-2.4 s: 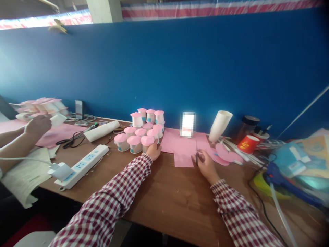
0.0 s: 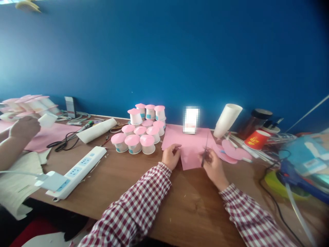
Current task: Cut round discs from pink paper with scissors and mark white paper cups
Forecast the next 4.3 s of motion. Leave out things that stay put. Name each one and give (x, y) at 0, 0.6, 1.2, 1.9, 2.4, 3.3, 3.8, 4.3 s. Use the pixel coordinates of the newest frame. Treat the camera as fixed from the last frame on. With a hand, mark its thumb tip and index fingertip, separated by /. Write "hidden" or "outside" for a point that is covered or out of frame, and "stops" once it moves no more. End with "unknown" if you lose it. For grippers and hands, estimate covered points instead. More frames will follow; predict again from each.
small pink paper square: (191, 157) (190, 155) (192, 153) (192, 155) (192, 161) (187, 152) (181, 147) (180, 148)
dark-handled scissors: (205, 152) (207, 151) (207, 152) (208, 152) (210, 153) (207, 154) (195, 161) (195, 159)
left hand: (180, 150)/(181, 146) (179, 147)/(178, 142) (192, 154)/(190, 151) (193, 157)/(190, 152) (192, 159)/(190, 155) (189, 152)/(188, 150) (183, 149)/(181, 146) (185, 149)/(182, 147)
right hand: (199, 156)/(202, 148) (201, 155)/(204, 148) (202, 154)/(204, 147) (203, 154)/(203, 149) (203, 155)/(204, 148) (200, 156)/(201, 149) (191, 164)/(189, 156) (191, 164)/(188, 155)

